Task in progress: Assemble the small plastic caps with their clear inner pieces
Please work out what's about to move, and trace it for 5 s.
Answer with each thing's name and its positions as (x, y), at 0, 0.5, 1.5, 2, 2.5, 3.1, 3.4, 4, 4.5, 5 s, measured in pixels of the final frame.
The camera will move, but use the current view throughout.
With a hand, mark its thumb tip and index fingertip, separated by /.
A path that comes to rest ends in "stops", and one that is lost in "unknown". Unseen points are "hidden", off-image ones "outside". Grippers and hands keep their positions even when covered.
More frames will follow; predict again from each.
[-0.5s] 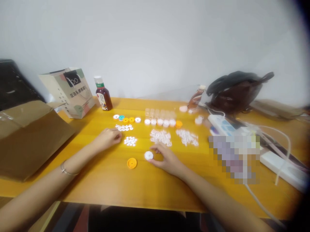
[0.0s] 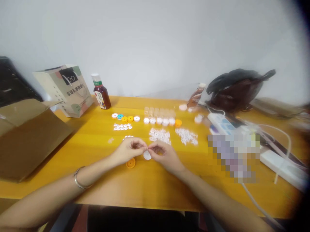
tiny white plastic insert: hidden hidden hidden hidden hidden hidden hidden hidden (133, 139) (145, 151)
left hand: (147, 149)/(147, 150) (146, 150)/(150, 146) (147, 155)/(149, 154) (147, 153)/(149, 153) (142, 157)/(149, 154) (143, 159)/(148, 156) (143, 160)/(147, 156) (129, 138)/(134, 136) (133, 139)/(135, 139) (145, 151)/(147, 151)
right hand: (148, 150)/(147, 151) (149, 148)/(149, 151) (149, 158)/(150, 150) stops

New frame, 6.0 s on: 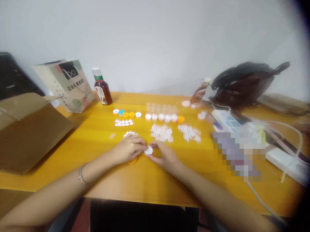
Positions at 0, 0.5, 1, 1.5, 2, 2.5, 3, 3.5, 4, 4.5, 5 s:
tiny white plastic insert: hidden hidden hidden hidden (135, 136) (137, 135) (147, 150) (148, 150) (148, 150) hidden hidden
left hand: (144, 150)/(148, 150) (140, 152)/(150, 152) (133, 139)/(135, 138) (134, 141)/(136, 141) (134, 141)/(135, 142) (136, 139)/(135, 139) (147, 154)/(146, 153) (147, 155)/(148, 155) (148, 151)/(150, 150) (147, 148)/(149, 148) (137, 159)/(140, 151)

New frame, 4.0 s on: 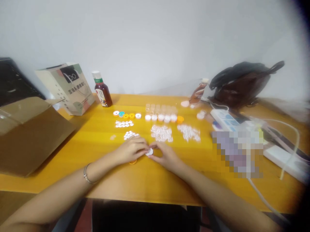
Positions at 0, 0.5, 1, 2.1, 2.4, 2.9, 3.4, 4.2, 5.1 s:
orange plastic cap: (133, 162) (133, 162) (132, 159) (143, 144) (144, 145) (146, 148) (147, 150) (146, 149) (145, 153)
left hand: (148, 151)/(150, 151) (147, 148)/(149, 148) (137, 159)/(140, 151) (142, 148)/(145, 142) (145, 149)/(148, 142) (147, 154)/(152, 144) (147, 155)/(152, 146) (147, 154)/(152, 146) (146, 157)/(152, 149)
right hand: (149, 156)/(149, 148) (148, 156)/(150, 146) (149, 154)/(150, 146) (148, 153)/(149, 145) (148, 153)/(149, 146) (148, 156)/(150, 146) (149, 156)/(150, 147) (148, 156)/(148, 147) (154, 147)/(155, 146)

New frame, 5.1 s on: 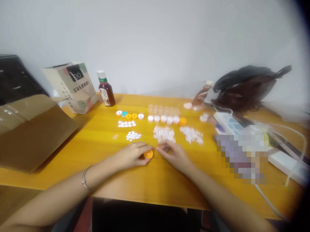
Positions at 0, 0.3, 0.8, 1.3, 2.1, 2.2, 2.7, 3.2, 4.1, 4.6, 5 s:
white round plastic housing: (149, 157) (150, 158) (151, 160) stops
clear plastic inner piece: hidden hidden (188, 140) (184, 133) (152, 146) (148, 141) (146, 140) (147, 139) (152, 142) (155, 145) (155, 147)
clear plastic inner piece: hidden hidden hidden hidden hidden hidden (173, 141) (173, 142) (165, 144) (159, 145) (157, 147)
left hand: (148, 158)/(155, 150) (149, 159)/(152, 154) (151, 161)/(154, 156) (155, 166)/(157, 149) (151, 141)/(151, 143) (148, 137)/(148, 140) (149, 140)/(147, 137) (147, 141)/(150, 135) (151, 145)/(152, 136) (154, 147)/(152, 143) (154, 149)/(152, 144)
right hand: (158, 148)/(158, 147) (194, 129)/(197, 134) (188, 141)/(193, 145) (185, 136)/(186, 140) (163, 145)/(166, 149) (175, 133)/(177, 139) (176, 132)/(179, 133) (174, 145)/(177, 140) (167, 143)/(166, 140) (158, 147)/(156, 143) (158, 147)/(155, 144)

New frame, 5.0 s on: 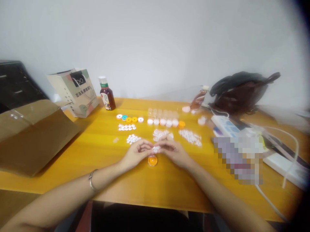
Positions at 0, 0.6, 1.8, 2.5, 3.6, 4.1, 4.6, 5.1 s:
clear plastic inner piece: (155, 150) (154, 152) (155, 150) (155, 150) (153, 147) (153, 150) (161, 145) (161, 144)
clear plastic inner piece: (157, 150) (156, 152) (157, 149) (156, 149) (154, 149) (155, 151) (162, 146) (162, 145)
left hand: (154, 152)/(152, 147) (155, 154)/(152, 147) (156, 155)/(153, 149) (154, 150)/(152, 150) (153, 147)/(150, 146) (153, 151)/(152, 149) (149, 142)/(152, 141) (153, 142)/(154, 142)
right hand: (158, 150)/(155, 147) (157, 152)/(153, 151) (156, 153)/(156, 147) (156, 152)/(154, 148) (155, 153)/(153, 151) (155, 154)/(154, 152) (165, 142)/(166, 143) (164, 143)/(165, 144)

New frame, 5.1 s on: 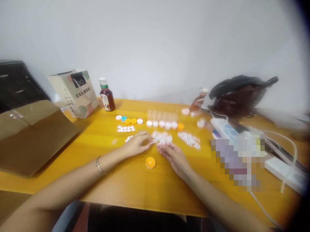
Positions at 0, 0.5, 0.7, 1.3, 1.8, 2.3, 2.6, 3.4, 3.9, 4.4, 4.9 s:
clear plastic inner piece: (159, 146) (151, 144) (150, 146) (148, 154) (148, 154) (148, 155) (148, 155) (149, 154) (151, 150) stops
clear plastic inner piece: (160, 147) (152, 145) (151, 147) (150, 156) (149, 156) (149, 156) (149, 156) (149, 156) (151, 152) stops
clear plastic inner piece: (153, 141) (145, 137) (144, 138) (147, 148) (147, 150) (147, 151) (148, 152) (148, 151) (150, 145) stops
left hand: (151, 144)/(152, 144) (145, 137)/(146, 137) (146, 140)/(147, 135) (145, 151)/(151, 147) (143, 151)/(150, 147) (145, 152)/(153, 150) (145, 153)/(153, 150) (145, 151)/(152, 148) (149, 148)/(150, 144) (150, 148)/(149, 149) (150, 148)/(148, 148)
right hand: (162, 145)/(164, 146) (152, 140)/(152, 141) (151, 143)/(151, 144) (150, 151)/(148, 151) (150, 155)/(148, 151) (149, 156)/(147, 153) (150, 155)/(148, 155) (152, 153)/(149, 153) (153, 149)/(149, 150) (151, 151)/(152, 153) (152, 150)/(152, 152)

